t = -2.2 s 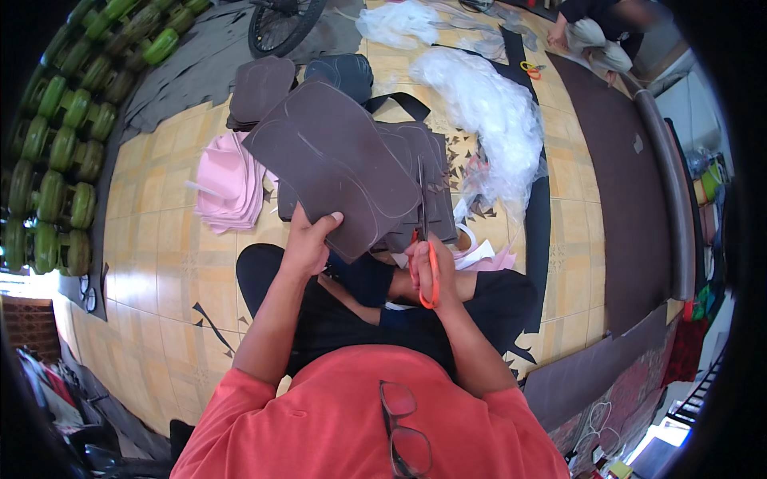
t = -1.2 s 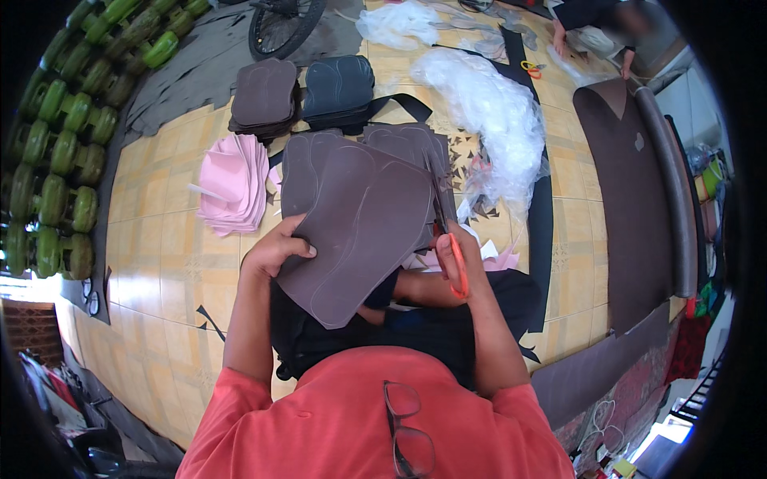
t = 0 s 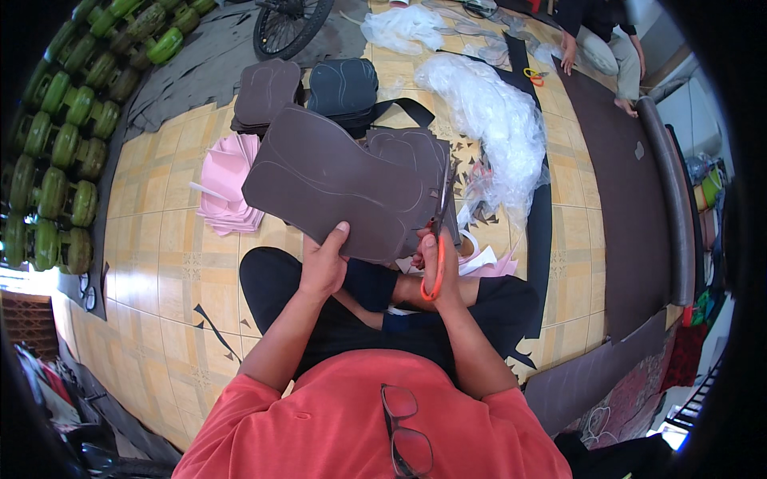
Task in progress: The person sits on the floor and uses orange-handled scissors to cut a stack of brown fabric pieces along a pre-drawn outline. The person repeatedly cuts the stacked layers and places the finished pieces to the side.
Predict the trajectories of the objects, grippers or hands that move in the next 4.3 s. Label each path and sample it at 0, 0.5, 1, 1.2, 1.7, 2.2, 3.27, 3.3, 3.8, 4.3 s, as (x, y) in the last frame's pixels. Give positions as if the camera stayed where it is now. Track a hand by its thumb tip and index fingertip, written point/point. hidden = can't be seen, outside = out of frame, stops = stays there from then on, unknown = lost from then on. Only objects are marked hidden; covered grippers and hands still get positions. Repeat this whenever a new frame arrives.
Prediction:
orange-handled scissors: (437, 228) (426, 232) (435, 227) (444, 232) (440, 246) (453, 244) (426, 258) (426, 258) (437, 244) (430, 241)
wide brown outlined fabric piece: (334, 188) (327, 187) (318, 199) (271, 163) (310, 172) stops
narrow brown sole-shaped fabric piece: hidden hidden hidden hidden hidden (389, 186) (350, 183) (354, 186) (375, 196) (375, 243)
left hand: (344, 226)/(333, 201) (338, 223)/(330, 200) (317, 224)/(317, 204) (266, 189)/(260, 173) (296, 189)/(277, 169) (382, 215)/(358, 206) (395, 215)/(388, 188) (393, 215)/(387, 187) (366, 197)/(363, 176) (369, 207)/(376, 201)
right hand: (427, 236)/(422, 236) (417, 240)/(416, 245) (430, 235)/(423, 245) (439, 237)/(429, 249) (433, 254)/(429, 265) (443, 253)/(439, 266) (413, 268)/(422, 267) (414, 269)/(423, 270) (412, 264)/(415, 263) (418, 251)/(423, 244)

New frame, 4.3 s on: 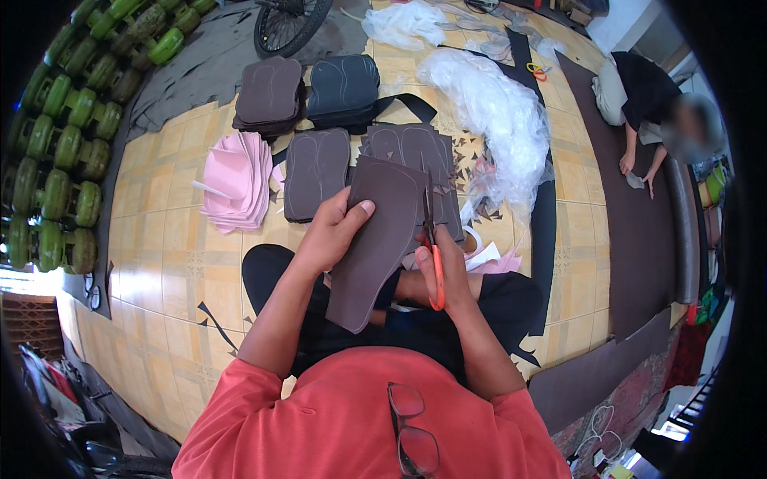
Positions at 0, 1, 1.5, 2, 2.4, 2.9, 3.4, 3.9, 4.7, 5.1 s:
orange-handled scissors: (431, 237) (426, 238) (444, 236) (432, 231) (417, 246) (413, 253) (434, 241) (414, 245) (423, 244) (441, 248)
narrow brown sole-shaped fabric piece: (376, 239) (361, 248) (357, 272) (360, 207) (329, 181) (330, 175) (365, 199) (355, 247) (341, 261) (295, 139)
left hand: (369, 203)/(377, 197) (369, 213)/(372, 211) (378, 248)/(378, 249) (379, 218)/(378, 203) (367, 208)/(364, 187) (365, 211)/(365, 192) (384, 248)/(381, 215) (353, 197)/(363, 193) (361, 214)/(366, 220) (291, 176)/(286, 170)
right hand: (419, 247)/(425, 241) (419, 249)/(417, 242) (434, 253)/(429, 261) (410, 247)/(406, 251) (400, 261)/(413, 255) (405, 267)/(414, 279) (408, 259)/(409, 260) (401, 259)/(411, 255) (415, 255)/(425, 265) (434, 257)/(435, 272)

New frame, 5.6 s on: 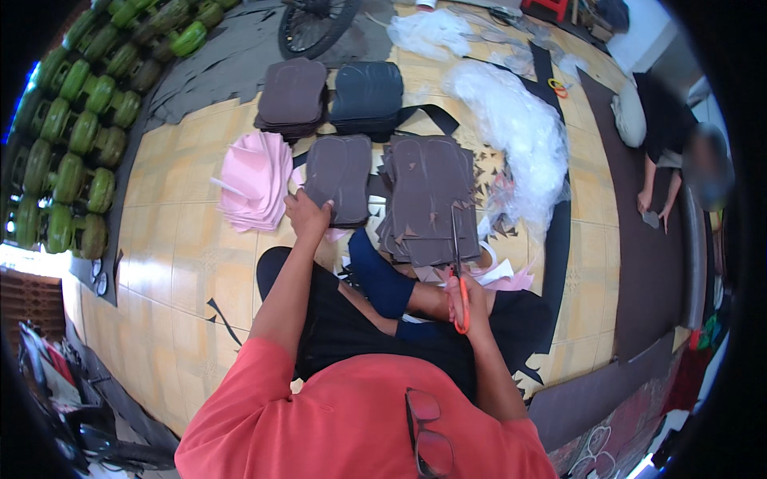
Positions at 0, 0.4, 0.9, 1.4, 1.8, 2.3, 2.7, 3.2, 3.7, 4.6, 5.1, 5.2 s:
orange-handled scissors: (459, 268) (467, 265) (470, 259) (469, 245) (465, 255) (478, 246) (481, 252) (494, 239) (471, 244) (468, 252) (474, 247) (477, 252)
wide brown outlined fabric piece: (428, 187) (440, 187) (438, 156) (433, 185) (400, 180) (435, 247) (412, 245) (410, 262) (405, 184) (381, 185) (353, 187) (326, 168)
left hand: (326, 198)/(306, 195) (405, 204)/(390, 191) (396, 190)/(389, 168) (381, 219)/(381, 193) (366, 203)/(366, 180) (367, 247)/(376, 232) (348, 242)/(364, 220) (343, 206)/(371, 215) (389, 223)/(384, 199) (352, 207)/(346, 176) (326, 201)/(317, 172) (305, 181)/(297, 160)
right hand: (450, 277)/(449, 291) (460, 275)/(453, 287) (458, 267)/(456, 278) (461, 251)/(458, 252) (455, 266)/(459, 273) (467, 250)/(473, 255) (465, 261)/(477, 273) (471, 251)/(471, 247) (460, 250)/(455, 252) (462, 259)/(455, 276) (464, 254)/(460, 268) (467, 259)/(462, 273)

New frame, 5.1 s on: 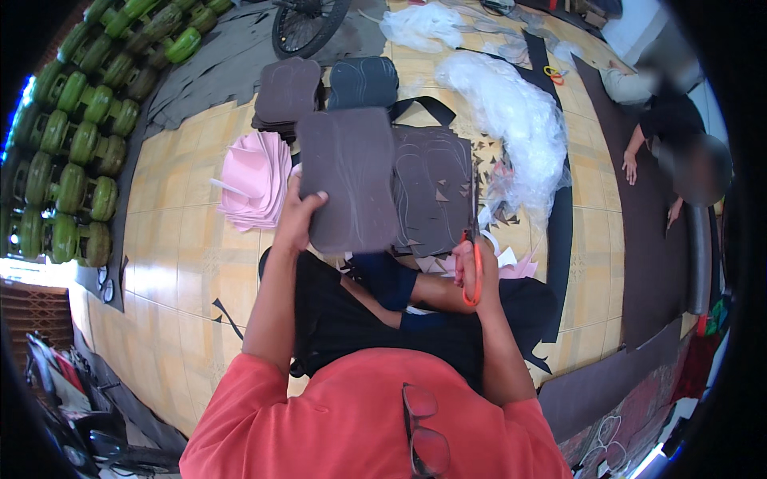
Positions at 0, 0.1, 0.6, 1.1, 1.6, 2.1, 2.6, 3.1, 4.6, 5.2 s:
orange-handled scissors: (473, 236) (477, 241) (480, 247) (479, 252) (484, 250) (486, 250) (475, 233) (475, 237) (482, 237) (471, 237)
wide brown outlined fabric piece: (348, 180) (322, 162) (337, 168) (340, 167) (345, 168) (345, 168) (345, 168) (345, 168) (345, 168) hidden
wide brown outlined fabric piece: (429, 188) (429, 188) (429, 188) (429, 188) (437, 191) (429, 141) (404, 160) (400, 165) (391, 268) (391, 179)
left hand: (324, 196)/(314, 168) (303, 178)/(295, 158) (322, 202)/(305, 185) (338, 209)/(323, 187) (417, 210)/(401, 203) (408, 170)/(397, 162) (385, 185)/(384, 166) (382, 188)/(384, 171) (367, 251)/(369, 251) (386, 217)/(380, 197)
right hand: (464, 243)/(461, 257) (467, 248)/(463, 262) (475, 255)/(467, 268) (470, 258)/(466, 267) (477, 257)/(470, 268) (478, 257)/(471, 266) (468, 237)/(463, 240) (461, 240)/(467, 242) (458, 257)/(459, 257) (460, 244)/(455, 244)

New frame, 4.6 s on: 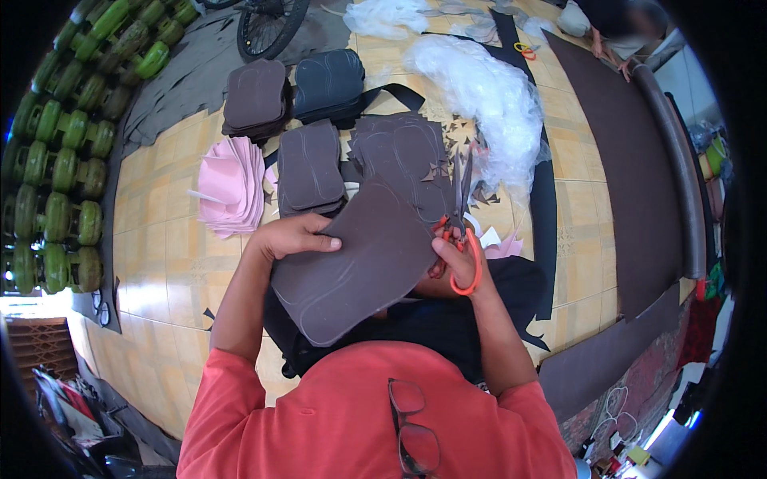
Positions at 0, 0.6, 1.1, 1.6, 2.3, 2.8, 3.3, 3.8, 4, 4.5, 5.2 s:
orange-handled scissors: (458, 219) (447, 220) (443, 221) (444, 219) (460, 222) (458, 228) (458, 232) (463, 234) (466, 232) (456, 223) (448, 226)
wide brown outlined fabric piece: (356, 260) (341, 169) (345, 173) (334, 183) (290, 166) (299, 166) (321, 169) stops
wide brown outlined fabric piece: hidden hidden hidden hidden (401, 175) (401, 175) (401, 175) (419, 163) (420, 139) (367, 134) (357, 142)
left hand: (340, 245)/(345, 244) (355, 209)/(348, 189) (350, 212)/(348, 194) (327, 208)/(330, 194) (285, 177)/(281, 166) (318, 221)/(284, 185) (383, 210)/(355, 197) (397, 188)/(382, 182) (396, 161)/(381, 161) (367, 187)/(354, 156) (359, 196)/(348, 166)
right hand: (435, 242)/(437, 242) (435, 228)/(431, 229) (435, 227)/(427, 235) (439, 229)/(430, 241) (455, 231)/(444, 239) (453, 237)/(447, 246) (451, 238)/(444, 247) (457, 242)/(448, 249) (460, 242)/(451, 247) (448, 228)/(443, 228) (445, 232)/(435, 233)

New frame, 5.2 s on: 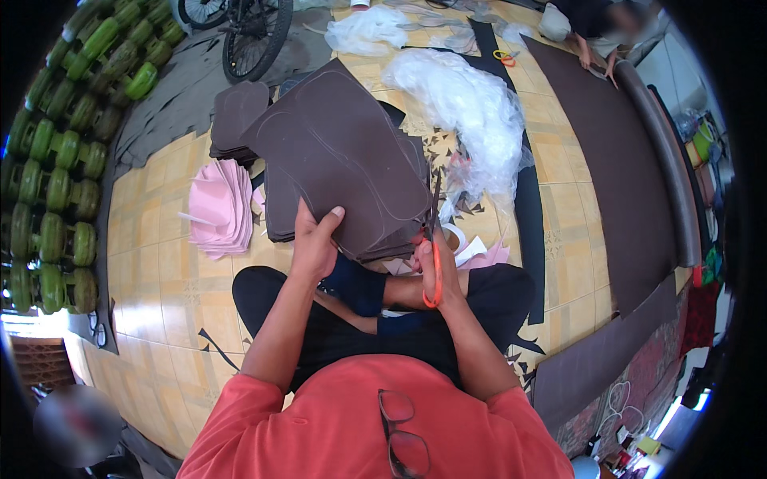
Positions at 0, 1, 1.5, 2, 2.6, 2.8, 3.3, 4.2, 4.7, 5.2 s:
orange-handled scissors: (430, 235) (448, 222) (438, 236) (453, 216) (429, 229) (429, 230) (433, 235) (445, 239) (443, 241) (455, 246)
wide brown outlined fabric piece: (338, 157) (367, 225) (340, 227) (350, 258) (325, 186) (328, 187) (318, 171) (295, 184) stops
left hand: (341, 210)/(330, 181) (317, 247)/(333, 218) (289, 241)/(310, 216) (297, 238)/(319, 227) (343, 226)/(340, 206) (342, 231)/(341, 210) (308, 200)/(307, 187) (279, 208)/(257, 200) (293, 218)/(264, 200) (381, 222)/(350, 198)
right hand: (427, 240)/(418, 242) (433, 229)/(441, 233) (425, 244)/(440, 257) (431, 236)/(424, 228) (416, 235)/(422, 232) (413, 236)/(424, 231) (423, 244)/(429, 261) (438, 246)/(435, 258) (436, 249)/(436, 263) (445, 252)/(443, 267)

